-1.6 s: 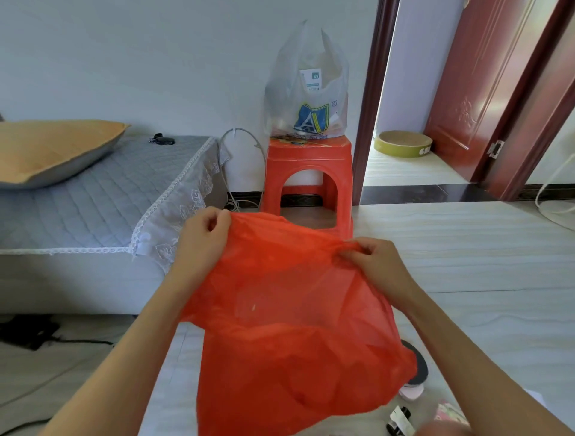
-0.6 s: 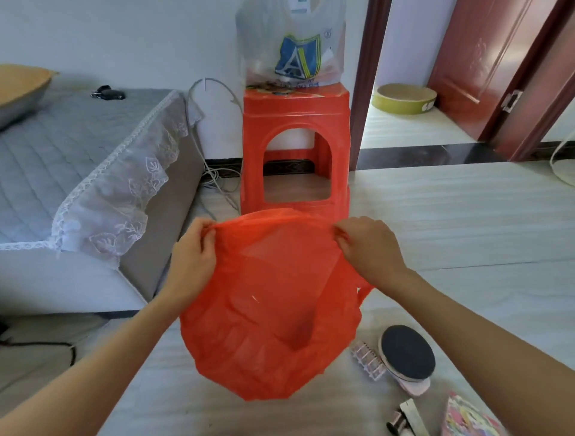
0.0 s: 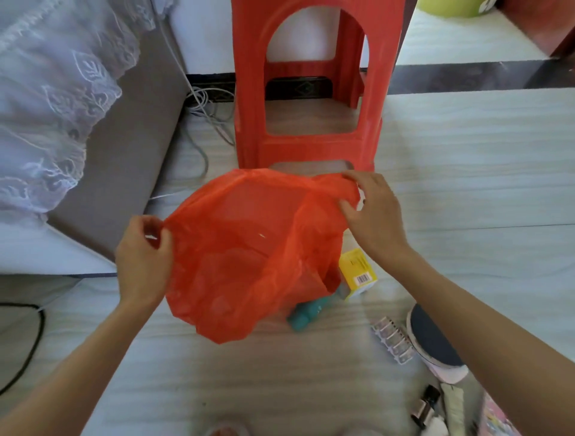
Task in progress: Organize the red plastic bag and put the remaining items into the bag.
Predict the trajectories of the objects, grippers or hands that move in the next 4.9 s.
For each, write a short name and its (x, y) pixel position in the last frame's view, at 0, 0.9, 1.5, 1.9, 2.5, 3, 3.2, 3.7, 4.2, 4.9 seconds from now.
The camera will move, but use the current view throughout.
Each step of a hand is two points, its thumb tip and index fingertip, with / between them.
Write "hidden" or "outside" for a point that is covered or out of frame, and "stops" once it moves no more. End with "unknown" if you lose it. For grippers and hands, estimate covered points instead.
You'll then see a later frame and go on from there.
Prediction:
red plastic bag: (254, 250) (267, 251) (281, 261) (271, 302) (249, 311) (250, 301) (255, 274) (260, 227) stops
teal bottle: (308, 312) (308, 312) (308, 312) (308, 312) (308, 312) (308, 312) (308, 312) (308, 312) (315, 293) (247, 240)
yellow and white box: (356, 272) (356, 272) (356, 272) (356, 272) (356, 272) (356, 272) (356, 272) (356, 272) (350, 264) (281, 237)
left hand: (164, 224)/(162, 220) (155, 245)/(156, 245) (243, 231)/(250, 222) (233, 236)/(239, 244) (207, 243)/(221, 249) (168, 262)/(193, 242) (173, 229)/(190, 209) (236, 252)/(236, 220) (313, 316)/(297, 293) (248, 252)/(244, 248)
right hand: (340, 196)/(341, 171) (338, 197)/(337, 172) (310, 193)/(315, 212) (305, 213)/(322, 188) (309, 266)/(294, 251) (320, 244)/(296, 233) (327, 217)/(307, 200) (316, 219)/(329, 197) (338, 285)/(368, 255) (293, 231)/(287, 236)

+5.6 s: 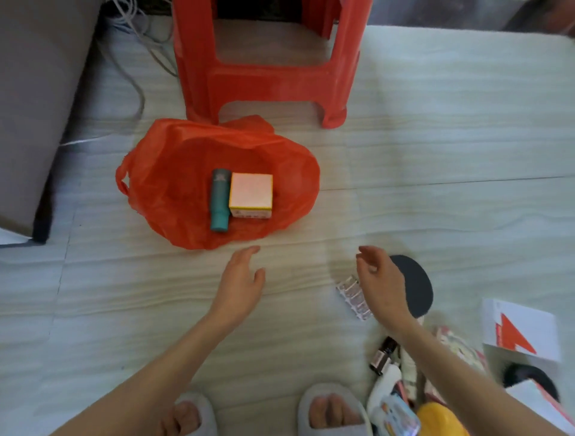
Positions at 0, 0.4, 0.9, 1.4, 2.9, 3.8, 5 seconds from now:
pink hair roller with clip: (354, 298) (368, 299) (322, 269) (213, 202) (200, 167) stops
black round disc: (411, 285) (409, 283) (419, 262) (267, 190) (273, 170) stops
small dark bottle with pink label: (383, 356) (383, 356) (383, 356) (383, 356) (367, 326) (242, 253) hidden
cream tube with black cap: (409, 376) (409, 376) (409, 376) hidden (406, 340) (298, 250) hidden
pale pink oval case: (404, 314) (404, 314) (404, 314) (404, 314) (404, 314) (404, 314) (406, 301)
left hand: (260, 269)/(257, 245) (330, 297)/(364, 279) (324, 282)/(308, 268) (217, 206)/(213, 208) (347, 351)/(367, 335) (242, 263)/(249, 265) (380, 311)/(413, 287)
right hand: (359, 257)/(358, 245) (395, 310)/(415, 268) (419, 270)/(418, 272) (276, 203)/(271, 193) (411, 341)/(414, 335) (292, 244)/(288, 244) (448, 358)/(472, 356)

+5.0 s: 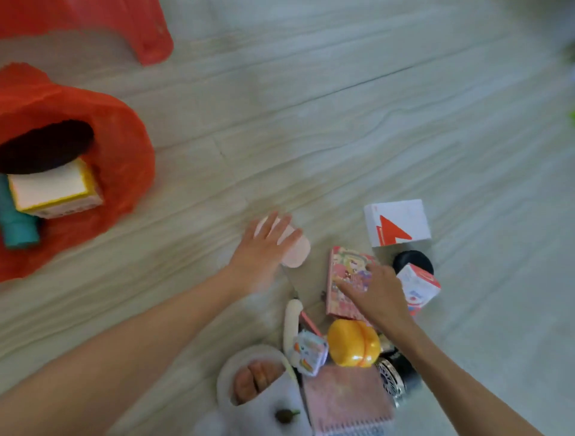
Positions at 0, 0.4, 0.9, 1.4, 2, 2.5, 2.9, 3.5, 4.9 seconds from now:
red plastic bag: (58, 171) (58, 171) (58, 171) (58, 171) (58, 171) (58, 171) (58, 171) (95, 133) (233, 189)
pale pink oval case: (287, 243) (274, 263) (120, 348) outside outside outside outside outside hidden
small colorful cartoon notebook: (350, 281) (347, 277) (287, 239) (169, 192) (111, 155) (127, 154) (137, 153) stops
left hand: (270, 261)/(295, 225) (270, 281)/(266, 236) (155, 342)/(98, 301) outside outside (33, 154)/outside outside outside unknown
right hand: (337, 281)/(360, 267) (333, 299)/(380, 274) (290, 309)/(295, 295) (40, 244)/(110, 213) (25, 140)/(33, 147) (131, 160)/(127, 161) (148, 156)/(183, 165) (204, 85)/(192, 105) unknown

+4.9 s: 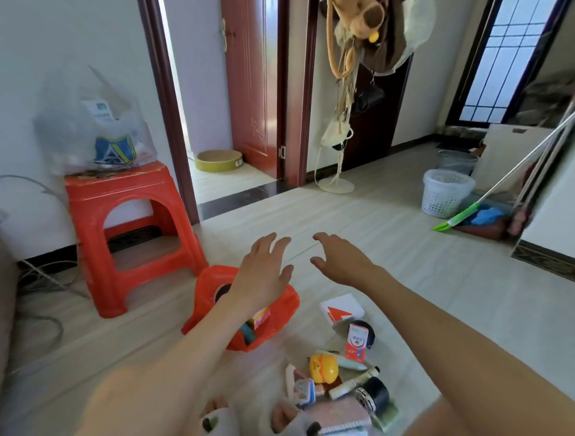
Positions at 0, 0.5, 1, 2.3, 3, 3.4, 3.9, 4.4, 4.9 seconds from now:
small blue cartoon case: (304, 392) (304, 392) (307, 391) (257, 314) (256, 308) stops
yellow egg-shaped toy: (323, 368) (323, 368) (320, 369) (275, 329) (267, 330) stops
white folding tool with pink strap: (291, 380) (291, 380) (291, 380) (291, 380) (291, 380) (292, 384) (293, 375) (251, 322) (245, 312)
pale green stick-shaped tool: (346, 361) (346, 361) (346, 361) (346, 361) (326, 359) (333, 374) (309, 348) (284, 334) (270, 313)
left hand: (291, 262)/(288, 232) (310, 332)/(309, 308) (310, 400)/(304, 376) (259, 313)/(258, 310) (266, 304)/(256, 305) (297, 379)/(281, 377) (293, 367)/(292, 375) (251, 320)/(249, 323) (250, 319)/(248, 313)
right hand: (310, 256)/(314, 232) (327, 320)/(330, 304) (326, 376)/(321, 354) (272, 312)/(270, 325) (324, 348)/(323, 347) (345, 388)/(340, 374) (304, 344)/(309, 349) (277, 323)/(276, 324) (269, 315)/(265, 307)

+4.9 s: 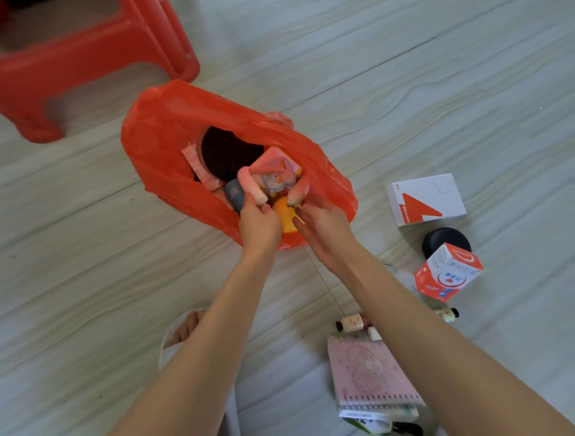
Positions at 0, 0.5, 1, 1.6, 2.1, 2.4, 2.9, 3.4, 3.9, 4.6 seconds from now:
white folding tool with pink strap: (252, 185) (260, 197) (260, 197) (260, 197) (260, 197) (260, 197) (260, 197) (260, 197) (260, 197) hidden
pale green stick-shaped tool: (299, 191) (306, 227) stops
metal eyelash curler: (389, 267) (389, 267) (401, 284) (374, 287) (262, 193) (244, 178) (241, 173) stops
red and white medicine carton: (448, 271) (439, 267) (434, 273) (430, 272) (341, 212) (291, 183) (295, 178) (286, 173) stops
black round compact: (447, 242) (447, 242) (447, 242) (447, 242) (447, 242) (447, 242) (447, 242) (447, 242) (445, 247) (319, 238)
dark red and peach tube: (354, 322) (354, 322) (354, 322) (354, 322) (354, 322) (354, 322) (354, 322) (354, 322) (368, 314) (261, 205)
left hand: (260, 205)/(258, 187) (355, 279)/(356, 257) (380, 299)/(389, 259) (370, 275)/(370, 270) (267, 179)/(276, 184) (243, 159)/(253, 166) (288, 174)/(282, 145) (406, 263)/(414, 249) (369, 312)/(364, 294) (273, 211)/(283, 203)
right hand: (297, 207)/(291, 189) (455, 252)/(457, 239) (440, 280)/(462, 244) (450, 263)/(464, 252) (363, 218)/(356, 219) (310, 182)/(303, 191) (307, 182)/(300, 175) (430, 261)/(425, 253) (429, 261)/(460, 231) (326, 222)/(309, 231)

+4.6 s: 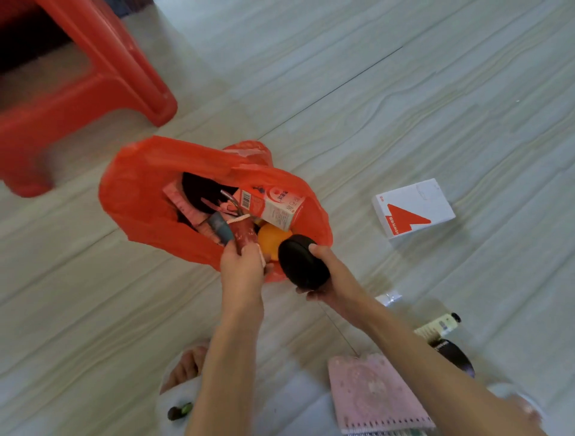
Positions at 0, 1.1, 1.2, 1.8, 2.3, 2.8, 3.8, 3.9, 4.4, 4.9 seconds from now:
black round compact: (303, 262) (225, 224) stops
dark red and peach tube: (244, 234) (197, 205) stops
slim white spray vial: (387, 298) (387, 298) (387, 298) (428, 298) (285, 263) (149, 195) hidden hidden hidden hidden
pale yellow tube with black cap: (437, 328) (437, 328) (437, 328) (416, 320) (300, 277) (218, 192) stops
pink spiral notebook: (376, 394) (376, 394) (376, 394) (376, 394) (376, 394) (376, 394) (368, 371) (367, 368) (363, 344) (299, 292)
black jar with silver lid: (454, 359) (454, 359) (454, 359) (454, 359) (454, 359) (454, 359) (434, 375) (433, 373) (434, 366) (389, 286)
left hand: (250, 242)/(260, 233) (314, 275)/(319, 261) (338, 290)/(338, 269) (368, 299)/(365, 295) (258, 260)/(268, 261) (205, 223)/(204, 207) outside/(393, 369) (395, 434)/(395, 363) (398, 377)/(397, 338) (293, 288)/(288, 289)
right hand: (305, 246)/(292, 256) (375, 278)/(369, 276) (412, 292)/(407, 285) (425, 325)/(436, 317) (307, 269)/(306, 282) (235, 221)/(230, 213) (440, 383)/(421, 343) (435, 387)/(420, 343) (426, 381)/(425, 345) (374, 278)/(384, 272)

